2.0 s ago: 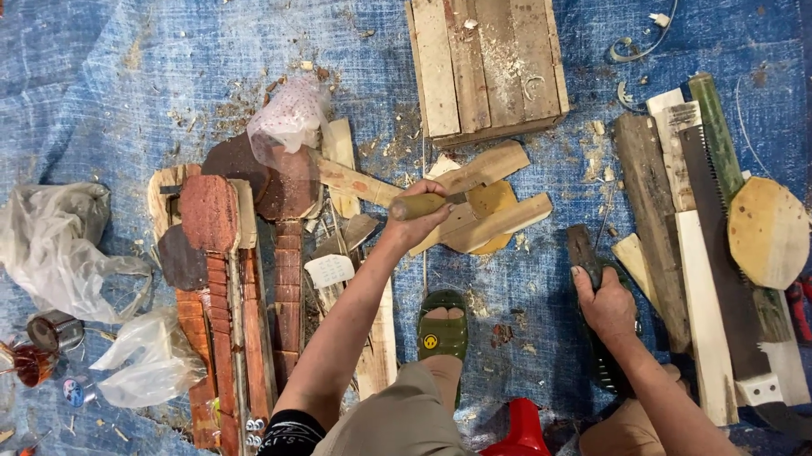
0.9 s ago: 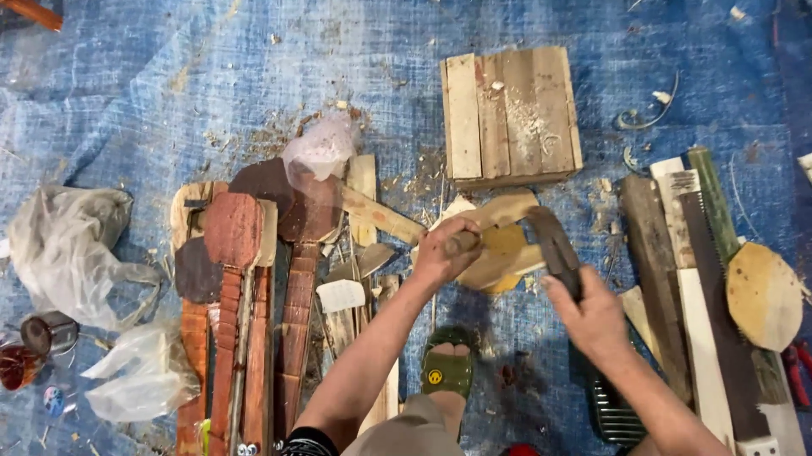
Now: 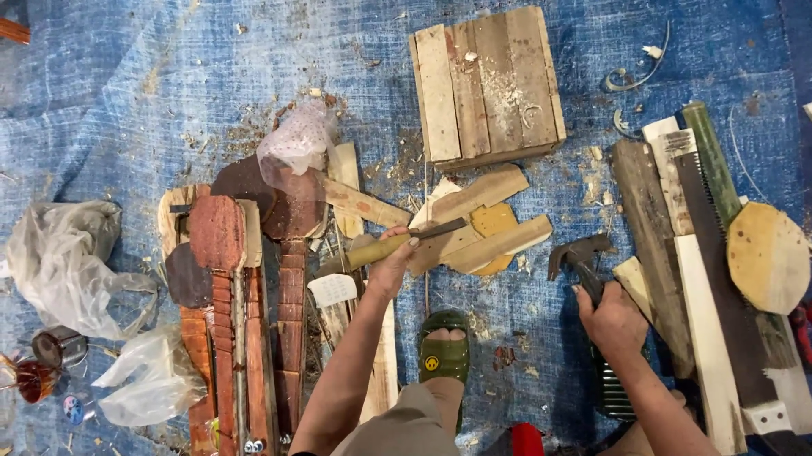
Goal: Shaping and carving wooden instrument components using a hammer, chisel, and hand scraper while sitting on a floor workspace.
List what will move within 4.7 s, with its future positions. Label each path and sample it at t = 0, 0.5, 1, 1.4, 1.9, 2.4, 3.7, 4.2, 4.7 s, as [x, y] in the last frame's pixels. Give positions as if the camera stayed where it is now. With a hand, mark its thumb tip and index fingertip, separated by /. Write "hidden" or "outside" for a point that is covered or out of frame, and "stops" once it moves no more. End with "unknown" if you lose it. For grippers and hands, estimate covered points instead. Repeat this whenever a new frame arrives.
black claw hammer: [595, 291] [596, 290] [594, 289] [592, 289] [591, 288] [591, 287] [545, 247] [493, 241] [497, 249]
wooden-handled chisel: [400, 242] [412, 238] [413, 237] [417, 235] [421, 234] [424, 236] [455, 223] stops
left hand: [418, 237]/[405, 228] [437, 240]/[426, 226] [437, 239]/[425, 226] [442, 239]/[431, 224] [446, 236]/[436, 222] [447, 238]/[440, 223] [470, 232]/[470, 220] [470, 234]/[469, 213] [478, 237]/[471, 219]
right hand: [580, 288]/[610, 293] [577, 290]/[611, 290] [577, 289]/[610, 289] [573, 291]/[606, 292] [571, 292]/[604, 295] [572, 293]/[605, 297] [541, 291]/[548, 308] [501, 279]/[511, 286] [502, 280]/[515, 281]

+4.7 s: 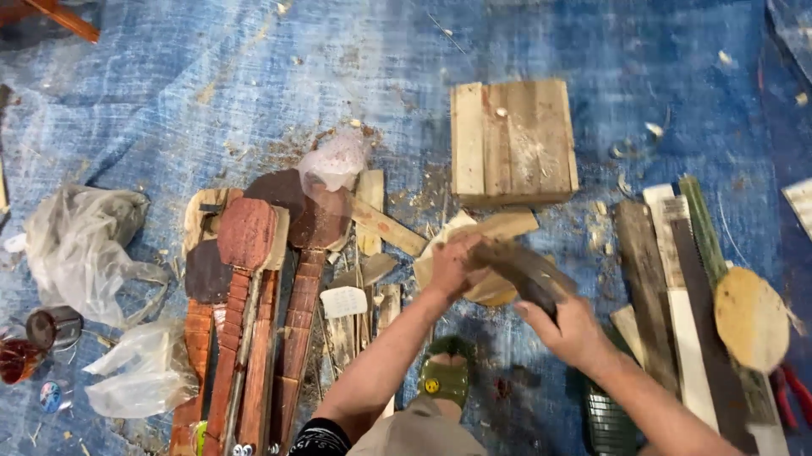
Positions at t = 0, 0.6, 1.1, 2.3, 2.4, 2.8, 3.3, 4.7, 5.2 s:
black claw hammer: [527, 272] [614, 318] [628, 332] [628, 332] [628, 332] [628, 332] [626, 326] [557, 307] [563, 310]
wooden-handled chisel: [476, 256] [452, 261] [494, 291] [529, 289] [525, 289] [507, 279] [493, 278] [499, 286] [501, 284]
left hand: [496, 267]/[492, 250] [476, 265]/[472, 250] [509, 297]/[511, 274] [464, 294]/[472, 265] [464, 295]/[473, 264] [517, 297]/[510, 240] [510, 280]/[509, 272] [520, 294]/[515, 282] [517, 295]/[511, 286]
right hand: [523, 305]/[533, 308] [604, 326]/[629, 330] [476, 323]/[484, 291] [543, 319]/[536, 302] [536, 316]/[528, 301] [500, 284]/[508, 275] [610, 329]/[627, 321] [553, 348]/[552, 343] [609, 363]/[600, 348]

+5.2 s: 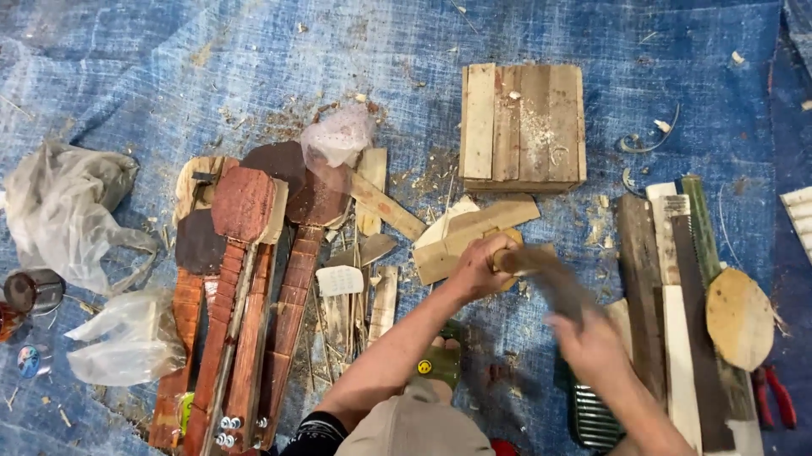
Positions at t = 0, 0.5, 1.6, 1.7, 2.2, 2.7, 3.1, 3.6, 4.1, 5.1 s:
black claw hammer: [558, 288] [615, 296] [628, 320] [628, 320] [628, 320] [628, 320] [628, 320] [628, 320] [617, 318] [574, 291]
wooden-handled chisel: [501, 260] [492, 253] [501, 296] [501, 299] [509, 296] [543, 283] [532, 277] [513, 264] [503, 251] [504, 260]
left hand: [516, 270]/[511, 261] [509, 267]/[509, 254] [459, 291]/[462, 253] [460, 291]/[463, 253] [459, 291]/[462, 255] [460, 291]/[462, 255] [459, 290]/[462, 254] [503, 289]/[493, 234] [511, 263]/[515, 232] [502, 277]/[511, 243]
right hand: [600, 339]/[593, 324] [603, 310]/[628, 310] [494, 348]/[490, 320] [491, 354]/[487, 324] [508, 342]/[496, 319] [559, 308]/[560, 292] [547, 298]/[544, 281] [514, 264]/[518, 270] [599, 323]/[626, 307] [556, 334]/[568, 327]

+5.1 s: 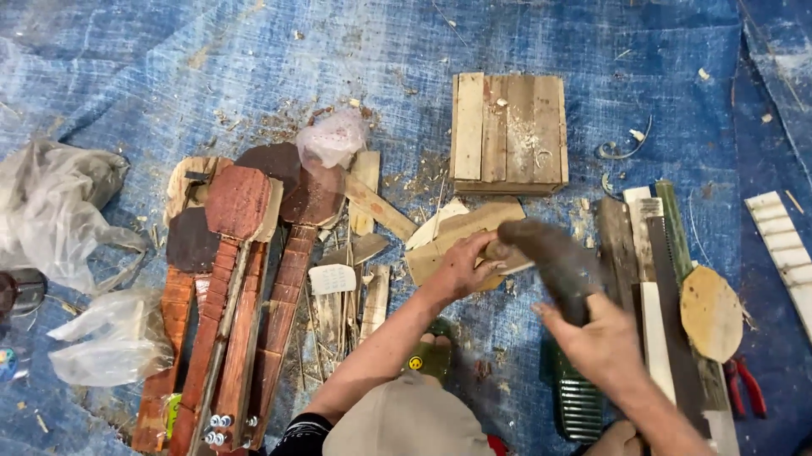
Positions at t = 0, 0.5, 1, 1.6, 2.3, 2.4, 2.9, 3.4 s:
black claw hammer: [562, 272] [554, 277] [578, 289] [600, 299] [625, 324] stops
wooden-handled chisel: [496, 251] [499, 251] [505, 249] [468, 242] [443, 245] [445, 245] [452, 238] [469, 239]
left hand: [494, 268]/[503, 235] [498, 270]/[505, 240] [511, 268]/[512, 242] [482, 253]/[477, 226] [450, 258]/[441, 235] [451, 257]/[441, 234] [460, 245]/[448, 223] [477, 249]/[469, 226]
right hand: [546, 317]/[557, 311] [593, 314]/[597, 312] unknown

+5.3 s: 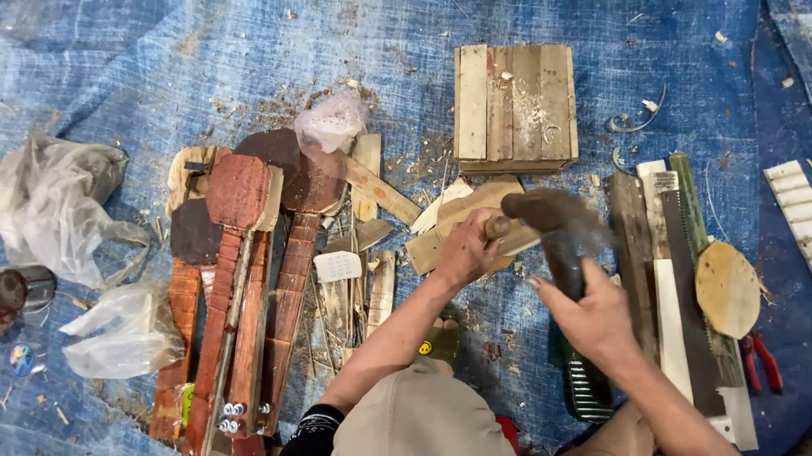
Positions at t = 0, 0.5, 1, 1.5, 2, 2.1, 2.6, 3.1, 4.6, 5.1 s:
black claw hammer: [563, 253] [541, 258] [559, 271] [578, 283] [593, 326] [593, 326] [594, 327] stops
wooden-handled chisel: [495, 228] [496, 231] [494, 235] [477, 227] [427, 243] [422, 244] [431, 229] [437, 233] [444, 233] [447, 233]
left hand: [502, 240]/[500, 220] [504, 246]/[501, 221] [500, 247]/[499, 224] [490, 237]/[488, 215] [430, 249]/[418, 234] [420, 247]/[406, 235] [439, 236]/[422, 219] [446, 243]/[434, 225] [454, 243]/[441, 225] [459, 242]/[448, 224]
right hand: [536, 283]/[558, 285] [586, 287]/[589, 281] unknown

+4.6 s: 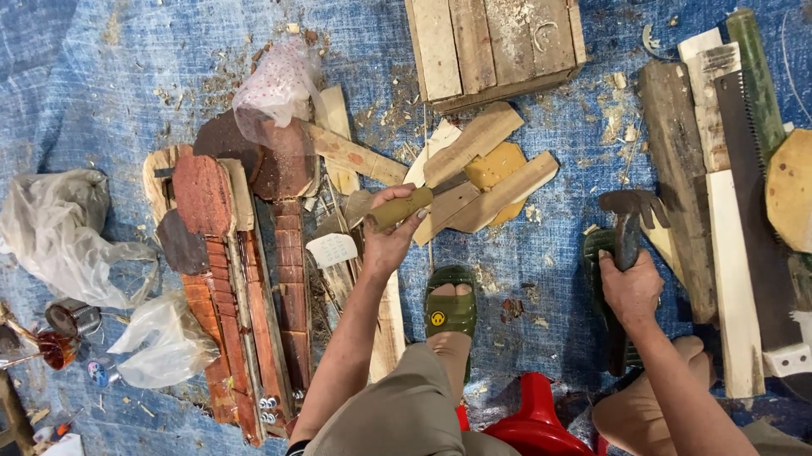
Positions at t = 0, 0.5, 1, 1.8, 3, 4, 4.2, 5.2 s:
black claw hammer: [625, 257] [627, 259] [625, 254] [531, 201] [654, 242] stops
wooden-handled chisel: [411, 203] [414, 202] [439, 196] [455, 174] [491, 223] hidden hidden [515, 238]
notched flat wooden board: [473, 177] [473, 177] [473, 177] [473, 177] [473, 177] [426, 197] [429, 205] [481, 183]
left hand: [425, 211]/[405, 193] [430, 209]/[413, 191] [463, 192]/[458, 170] [468, 183]/[460, 165] [434, 236]/[414, 210] [393, 242]/[390, 237] [398, 248]/[398, 245] [439, 205]/[429, 195]
right hand: [605, 251]/[621, 263] [606, 252]/[622, 264] [604, 249]/[622, 261] [531, 247]/[546, 230] [536, 256]/[539, 250] [447, 178]/[452, 181] [468, 181]/[469, 182] [569, 215]/[576, 212]

